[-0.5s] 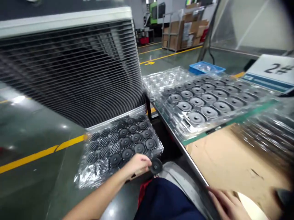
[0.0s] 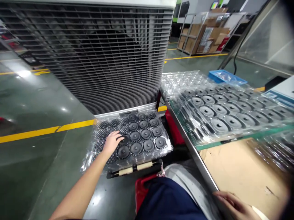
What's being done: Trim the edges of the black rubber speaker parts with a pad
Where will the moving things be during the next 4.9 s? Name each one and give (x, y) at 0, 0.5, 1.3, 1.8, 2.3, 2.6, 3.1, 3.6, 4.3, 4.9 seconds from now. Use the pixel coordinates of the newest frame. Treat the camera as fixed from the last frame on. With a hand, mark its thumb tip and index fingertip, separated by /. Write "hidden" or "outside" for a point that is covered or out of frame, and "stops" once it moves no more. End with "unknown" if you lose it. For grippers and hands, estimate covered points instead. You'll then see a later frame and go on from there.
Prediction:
black rubber speaker disc: hidden hidden hidden hidden hidden outside outside outside (257, 180) outside
cream wedge-shaped pad: (260, 213) (260, 213) (260, 213) (260, 213) (260, 213) (260, 213) (260, 213) (260, 213) outside outside
left hand: (122, 136)/(121, 133) (139, 139)/(144, 136) (248, 163)/(257, 163) unknown
right hand: (218, 197)/(213, 196) (217, 194)/(211, 194) outside unknown

